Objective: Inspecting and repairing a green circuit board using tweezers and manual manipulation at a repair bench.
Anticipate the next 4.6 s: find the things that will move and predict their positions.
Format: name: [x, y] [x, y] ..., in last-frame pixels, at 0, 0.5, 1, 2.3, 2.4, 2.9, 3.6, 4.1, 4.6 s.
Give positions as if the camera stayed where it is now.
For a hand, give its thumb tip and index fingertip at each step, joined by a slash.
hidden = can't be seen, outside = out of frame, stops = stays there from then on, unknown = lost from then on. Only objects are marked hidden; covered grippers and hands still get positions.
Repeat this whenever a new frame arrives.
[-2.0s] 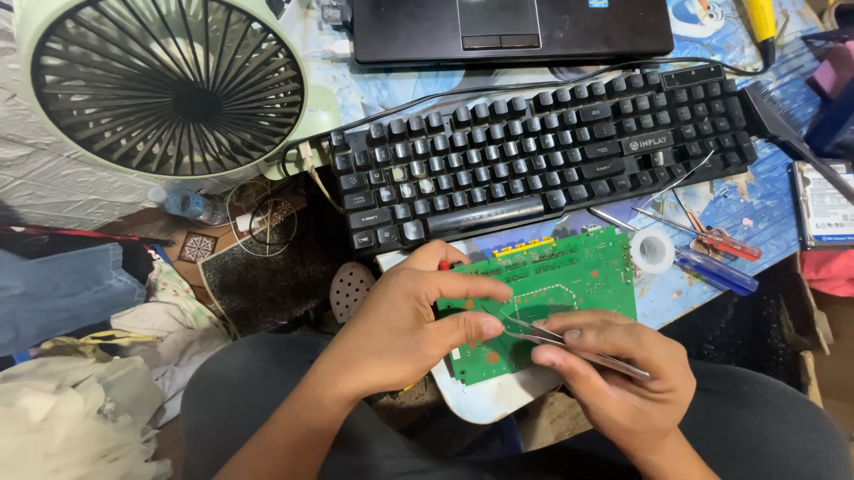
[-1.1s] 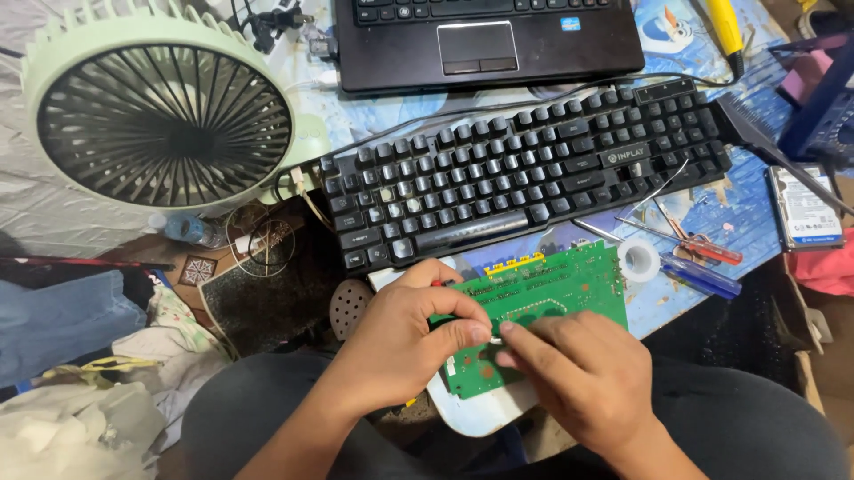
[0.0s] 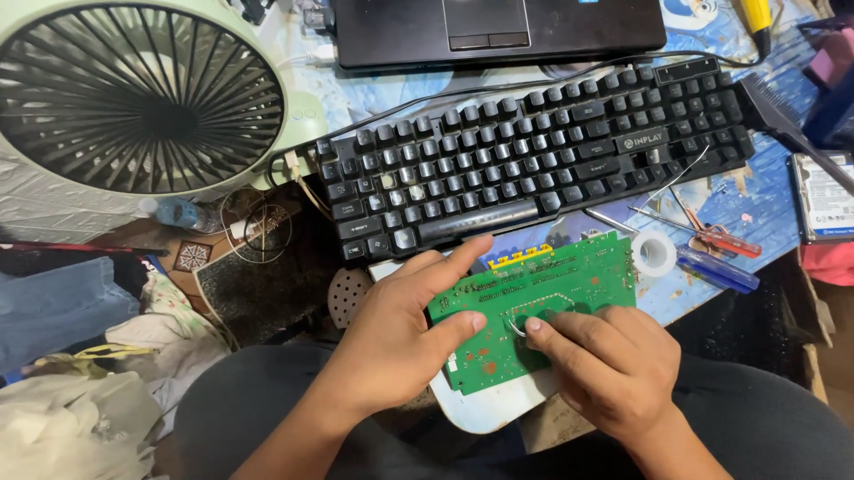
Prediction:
metal tweezers: [530, 337] [523, 337] [525, 332] [525, 331] [526, 330] [525, 331] [535, 322] stops
left hand: [476, 319]/[487, 238] [474, 319]/[495, 246] [476, 316]/[495, 260] stops
right hand: [544, 343]/[531, 325] [538, 335]/[528, 322] [535, 334]/[531, 321] [534, 340]/[526, 319] [541, 340]/[530, 319] [542, 338]/[529, 318] [548, 328]/[540, 315] [541, 327]/[536, 313] [544, 325]/[537, 309]

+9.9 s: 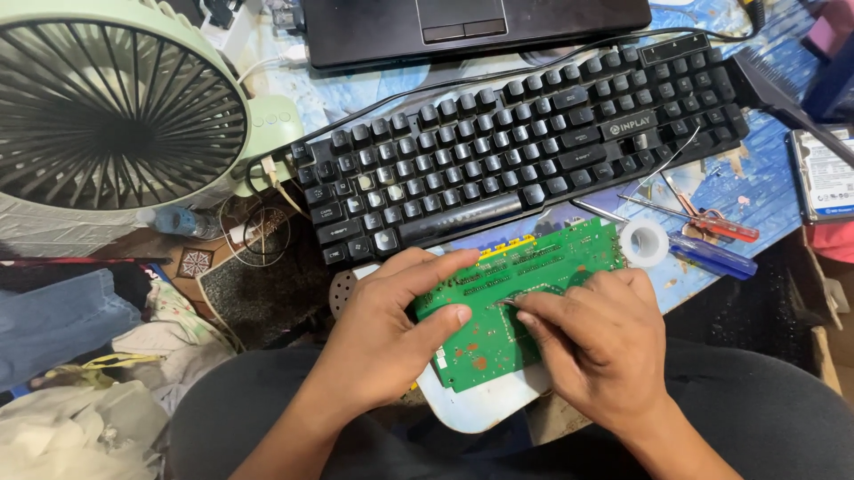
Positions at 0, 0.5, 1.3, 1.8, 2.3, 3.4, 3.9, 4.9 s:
right hand: [525, 313]/[518, 304] [526, 320]/[524, 305] [533, 331]/[521, 310] [531, 330]/[519, 313] [531, 329]/[518, 314] [526, 329]/[520, 315] [518, 325]/[517, 313] [525, 328]/[519, 314]

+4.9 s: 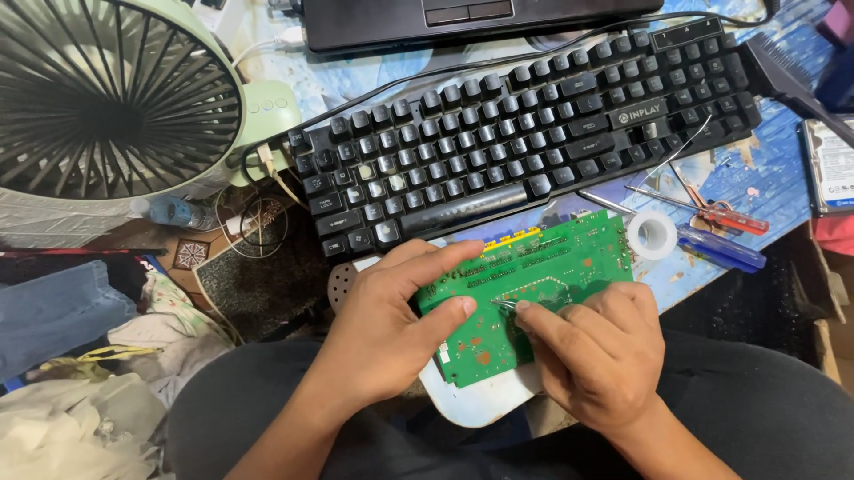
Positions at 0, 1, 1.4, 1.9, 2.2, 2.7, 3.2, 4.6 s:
metal tweezers: [515, 307] [512, 306] [514, 304] [512, 306] [513, 305] [515, 306] [517, 307] [574, 289]
right hand: [530, 323]/[524, 309] [527, 322]/[520, 308] [528, 320]/[522, 306] [529, 322]/[518, 307] [531, 323]/[522, 306] [528, 319]/[524, 306] [532, 319]/[525, 307] [588, 316]/[588, 271]

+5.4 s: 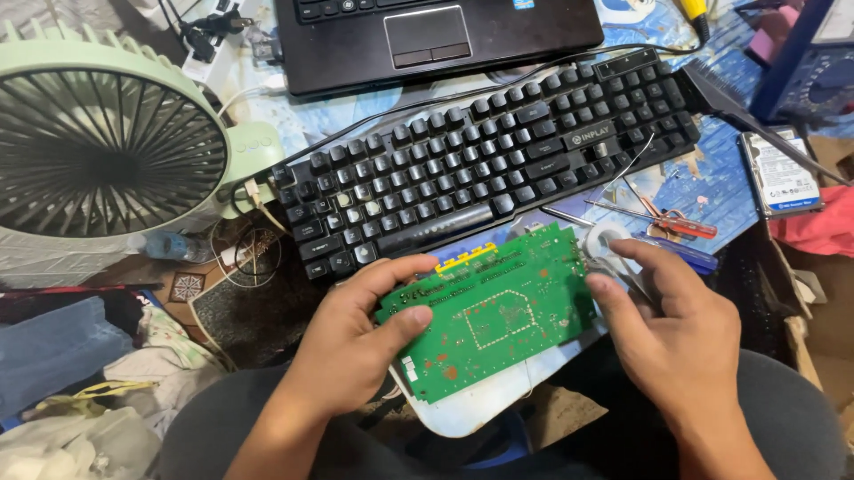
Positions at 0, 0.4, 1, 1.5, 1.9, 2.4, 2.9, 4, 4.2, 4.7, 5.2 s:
green circuit board: [487, 312] [493, 321] [493, 327] [500, 329] [502, 326] [504, 324] [506, 320] [507, 327] [507, 328] [520, 330] [526, 344]
metal tweezers: [623, 275] [638, 296] hidden hidden hidden hidden hidden hidden hidden hidden hidden
left hand: [427, 310]/[436, 266] [425, 316]/[435, 267] [428, 333]/[437, 270] [405, 328]/[433, 271] [399, 321]/[428, 263] [392, 302]/[422, 255] [391, 294]/[421, 254] [391, 303]/[418, 261] [389, 304]/[418, 263] [396, 399]/[402, 246] [419, 411]/[414, 303]
right hand: [599, 280]/[614, 249] [599, 286]/[600, 293] [598, 287]/[601, 296] [607, 286]/[611, 295] [609, 285]/[611, 295] [609, 281]/[611, 297] [615, 281]/[615, 298] [624, 290]/[625, 303] [622, 290]/[622, 302] [616, 282]/[615, 305] [630, 282]/[618, 299]

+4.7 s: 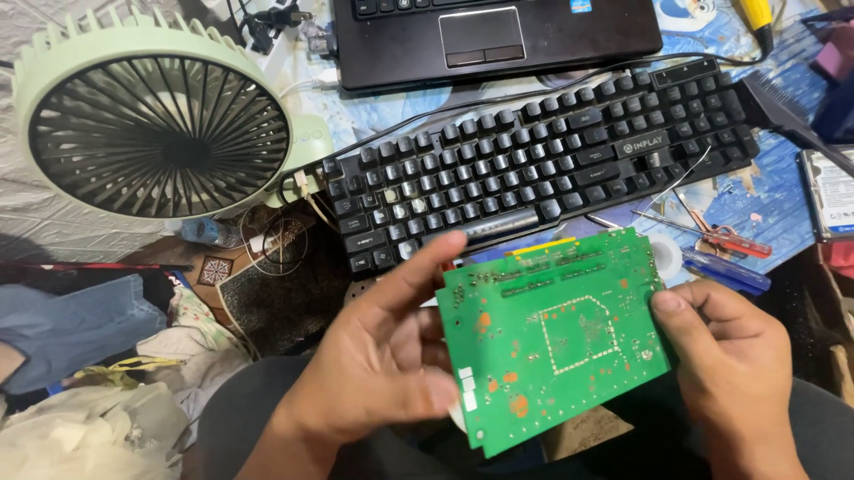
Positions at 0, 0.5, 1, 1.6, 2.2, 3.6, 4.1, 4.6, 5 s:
green circuit board: [556, 337] [572, 352] [558, 348] [547, 335] [535, 333] stops
left hand: [453, 398]/[456, 245] [477, 411]/[470, 303] [456, 370]/[462, 344] [427, 345]/[486, 282] [419, 322]/[479, 284] [412, 301]/[460, 259] [411, 300]/[453, 256] [410, 297]/[459, 256] [412, 293]/[467, 254]
right hand: [662, 296]/[659, 320] [677, 297]/[663, 314] [737, 291]/[650, 353] [686, 292]/[651, 309] [666, 300]/[618, 331] [658, 307]/[636, 349] [660, 304]/[626, 340] [658, 306]/[629, 338] [665, 303]/[628, 329]

